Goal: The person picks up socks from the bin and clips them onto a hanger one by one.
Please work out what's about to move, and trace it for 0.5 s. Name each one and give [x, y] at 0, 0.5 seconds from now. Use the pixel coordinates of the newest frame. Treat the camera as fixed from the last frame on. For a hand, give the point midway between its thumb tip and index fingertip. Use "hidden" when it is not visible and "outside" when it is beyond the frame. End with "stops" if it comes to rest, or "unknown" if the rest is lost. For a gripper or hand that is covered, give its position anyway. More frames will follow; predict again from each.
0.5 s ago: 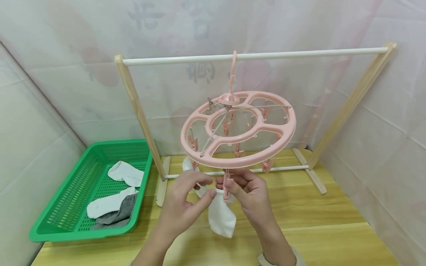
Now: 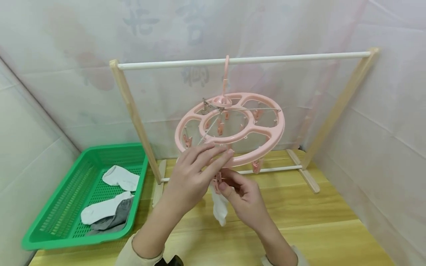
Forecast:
left hand: [230, 159] [222, 160]
right hand: [224, 179] [255, 175]

